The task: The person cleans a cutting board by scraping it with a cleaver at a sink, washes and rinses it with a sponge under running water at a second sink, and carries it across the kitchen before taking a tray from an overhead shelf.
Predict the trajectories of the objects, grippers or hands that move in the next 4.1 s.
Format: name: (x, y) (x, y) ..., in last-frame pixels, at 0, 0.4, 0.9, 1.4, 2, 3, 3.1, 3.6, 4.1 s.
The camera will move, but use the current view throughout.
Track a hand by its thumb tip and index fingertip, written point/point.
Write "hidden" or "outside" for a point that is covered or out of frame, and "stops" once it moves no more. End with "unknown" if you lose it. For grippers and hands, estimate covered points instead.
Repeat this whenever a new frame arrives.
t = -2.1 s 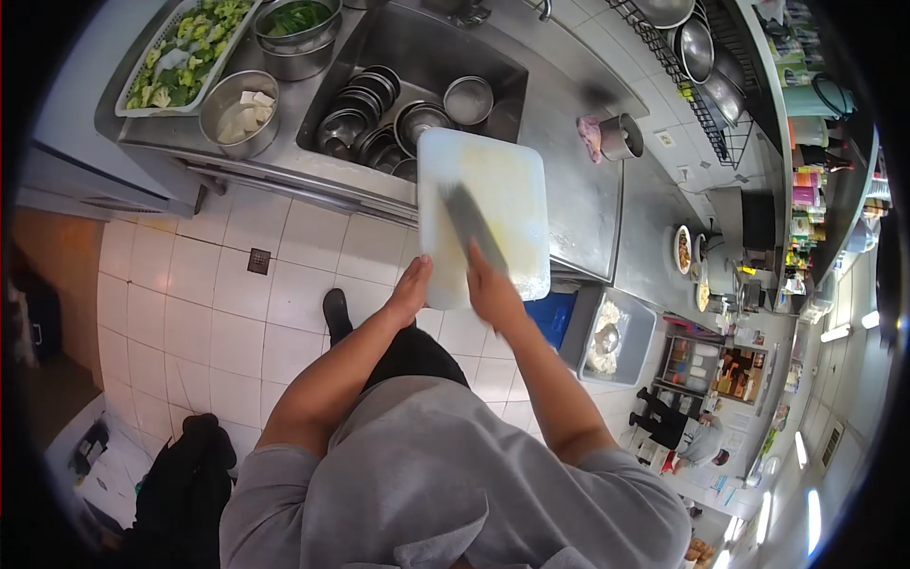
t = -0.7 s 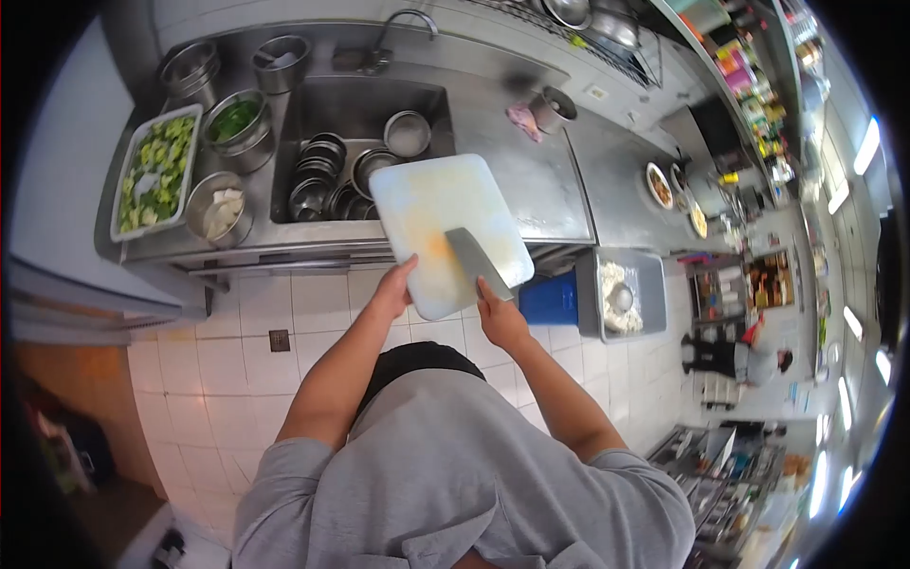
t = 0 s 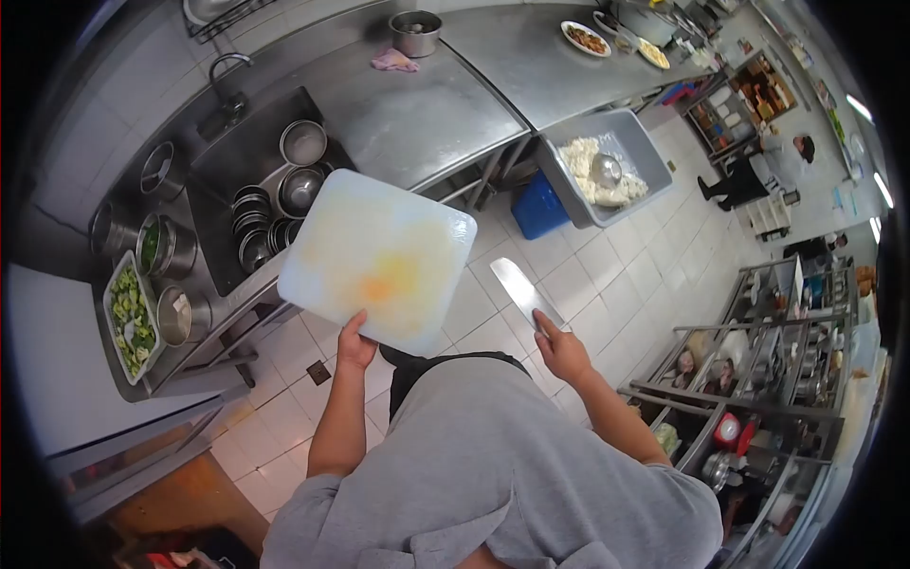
white plastic cutting board: (378, 262) (434, 297) (614, 226) (722, 202) (761, 213) (790, 220) (792, 221) (795, 221) (801, 229)
steel cleaver: (525, 293) (593, 326) (648, 303) (687, 345) (731, 314) (787, 301) (792, 302) (796, 316) (795, 318)
left hand: (362, 311)/(371, 298) (428, 351)/(430, 337) (608, 253)/(595, 242) (718, 192)/(710, 189) (760, 206)/(754, 204) (789, 211)/(786, 212) (791, 211)/(788, 212) (795, 212)/(792, 214) (801, 218)/(798, 220)
right hand: (540, 337)/(539, 313) (611, 353)/(611, 336) (669, 319)/(664, 313) (703, 345)/(700, 345) (746, 313)/(744, 315) (793, 288)/(793, 295) (798, 289)/(798, 296) (801, 301)/(802, 306) (800, 302)/(803, 307)

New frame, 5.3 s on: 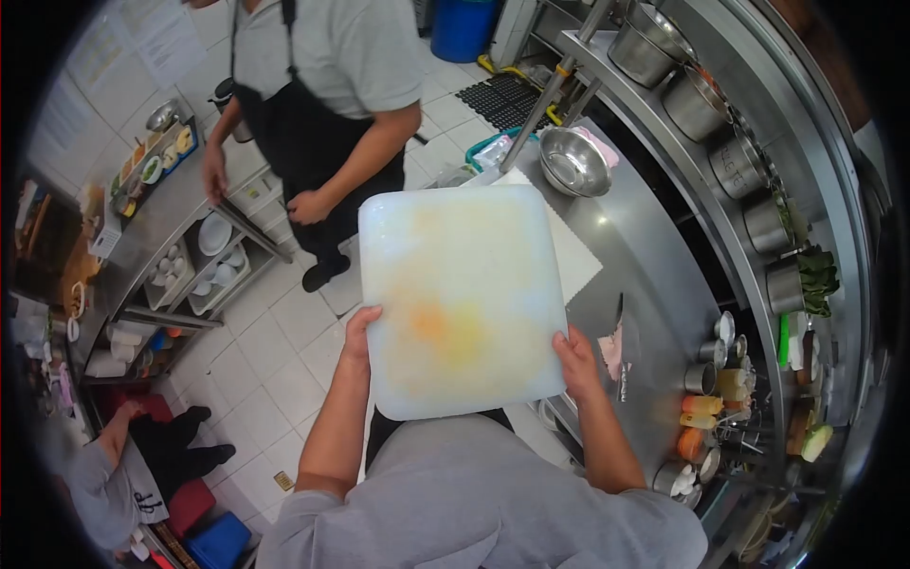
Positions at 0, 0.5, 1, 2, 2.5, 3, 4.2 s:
white plastic cutting board: (462, 302) (467, 239) (413, 167) (395, 63) (451, 17) outside outside
left hand: (375, 308)/(402, 301) (379, 218)/(411, 217) (325, 163)/(354, 156) (347, 50)/(367, 59) (413, 2)/(428, 10) outside outside
right hand: (554, 335)/(541, 329) (548, 288)/(537, 287) (496, 184)/(482, 188) (438, 79)/(432, 86) (485, 32)/(479, 38) (525, 6)/(520, 10) (593, 12)/(587, 15)

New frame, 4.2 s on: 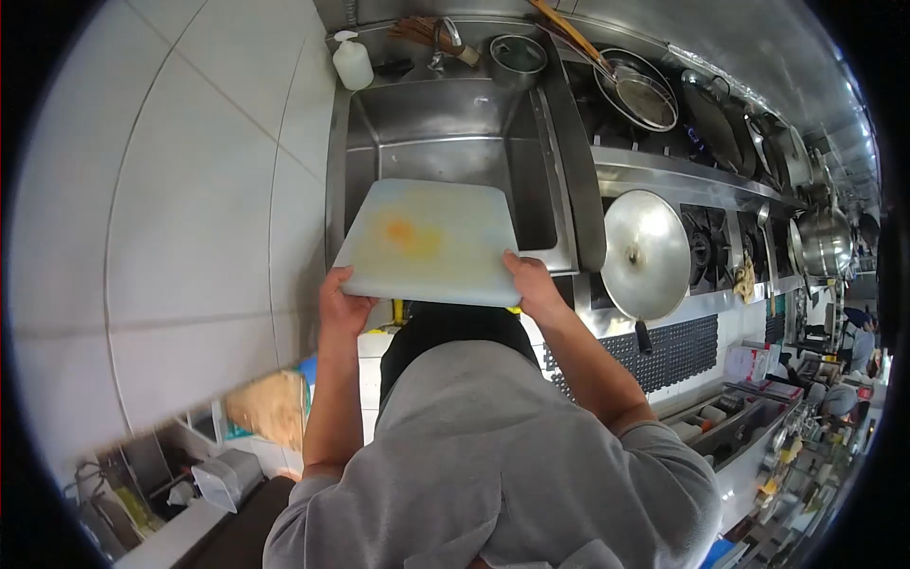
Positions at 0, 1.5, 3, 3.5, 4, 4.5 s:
white plastic cutting board: (431, 242) (426, 184) (421, 188) (420, 194) (420, 191) (412, 192)
dark scouring sponge: (394, 67) (394, 67) (425, 96) (509, 56) (492, 72) (425, 191)
left hand: (352, 268)/(362, 255) (402, 202)/(394, 197) (400, 212)/(391, 215) stops
right hand: (506, 249)/(495, 261) (501, 34)/(510, 40) (427, 95)/(431, 92) (502, 49)/(510, 44) (483, 66)/(486, 61) (418, 192)/(424, 186)

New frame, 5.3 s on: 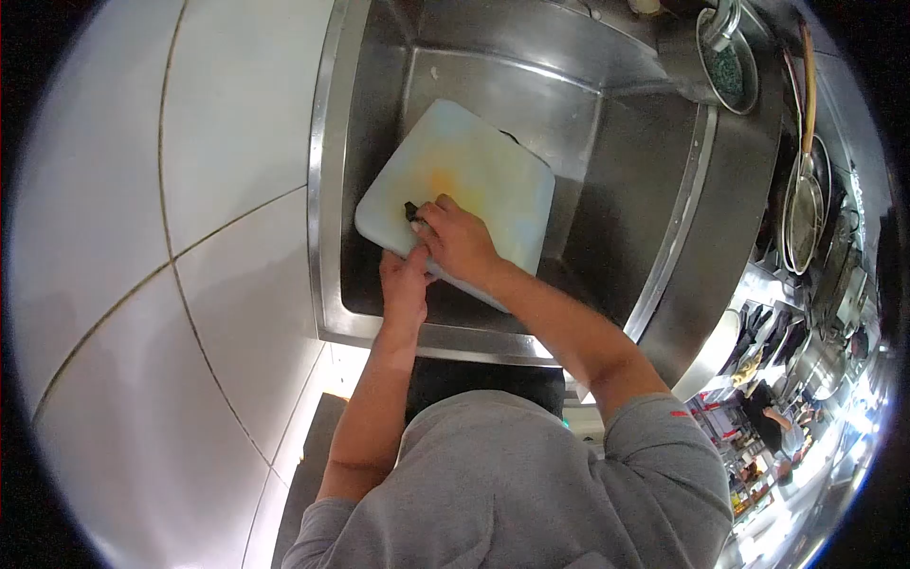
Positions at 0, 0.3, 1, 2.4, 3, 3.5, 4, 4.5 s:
white plastic cutting board: (458, 202) (458, 203) (464, 201) (467, 201) (475, 204) stops
dark scouring sponge: (418, 215) (485, 179) (492, 147) (434, 189) (467, 154) (414, 177) (392, 199) (389, 231)
left hand: (427, 246)/(413, 228) (422, 237)/(411, 225) (400, 232)/(414, 231) (362, 237)/(386, 229) (372, 235)/(394, 231) stops
right hand: (435, 220)/(437, 212) (473, 189)/(475, 183) (470, 159)/(476, 158) (446, 185)/(451, 184) (449, 173)/(452, 171) (426, 172)/(431, 170) (405, 201)/(408, 201) (410, 243)/(411, 236)

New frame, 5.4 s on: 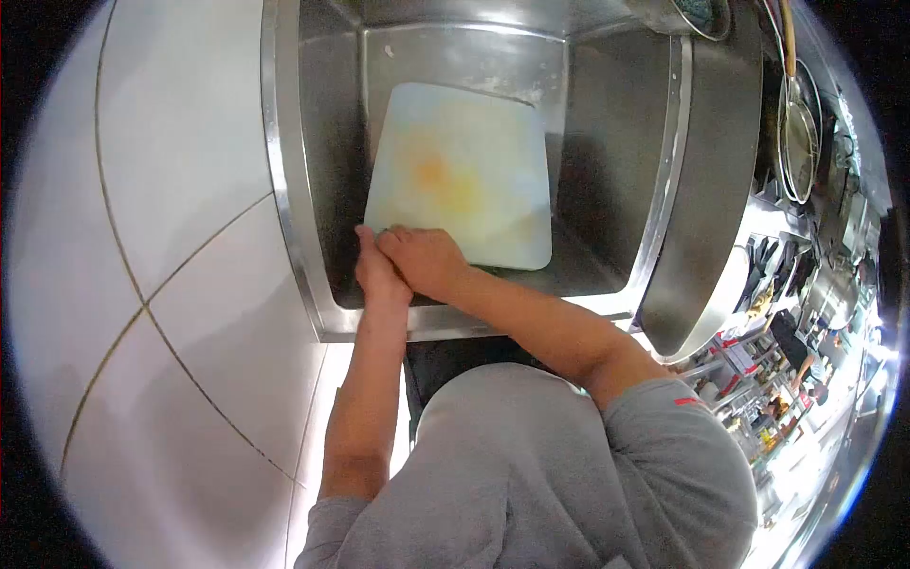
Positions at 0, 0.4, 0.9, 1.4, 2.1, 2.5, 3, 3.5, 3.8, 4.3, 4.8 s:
white plastic cutting board: (461, 175) (465, 173) (469, 170) (472, 157) (472, 168) (469, 180) (471, 203) (465, 199) (469, 202) stops
dark scouring sponge: (387, 236) (449, 239) (429, 236) (425, 227) (466, 190) (541, 179) (547, 224) (523, 212) (525, 210) (517, 207) hidden
left hand: (356, 226)/(382, 220) (359, 220)/(385, 213) (364, 220)/(388, 213) (385, 227)/(384, 206) (391, 237)/(399, 224) (390, 242)/(399, 236) (411, 192)/(383, 182) (404, 188)/(382, 184) (407, 189)/(387, 185) stops
right hand: (414, 249)/(415, 240) (454, 262)/(459, 256) (441, 263)/(442, 257) (443, 257)/(442, 253) (466, 193)/(478, 187) (541, 156)/(547, 155) (549, 197)/(559, 198) (518, 227)/(525, 207) (524, 218)/(530, 210) (501, 212)/(507, 214) (531, 208)/(536, 210)

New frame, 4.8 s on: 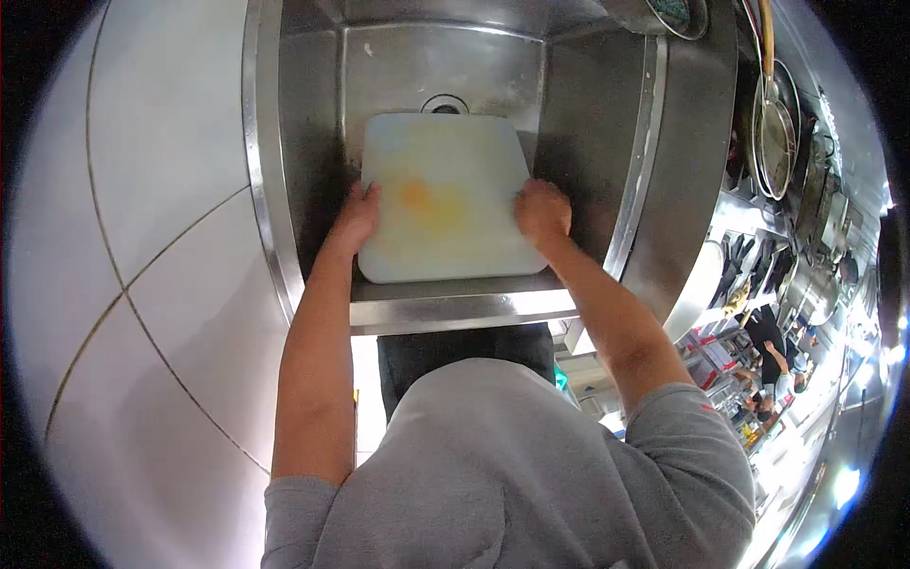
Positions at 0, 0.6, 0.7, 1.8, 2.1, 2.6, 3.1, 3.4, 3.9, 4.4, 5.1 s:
dark scouring sponge: hidden hidden hidden (488, 130) (505, 207) (432, 148) (446, 122) (391, 121) (395, 125) (385, 126) (377, 198)
right hand: (503, 204)/(508, 206) (421, 227)/(424, 226) (424, 223)/(426, 221) (485, 133)/(493, 135) (505, 199)/(512, 194) (442, 145)/(444, 143) (454, 124)/(454, 117) (392, 122)/(395, 121) (399, 122)/(402, 120) (403, 126)/(403, 121) (378, 202)/(381, 195)

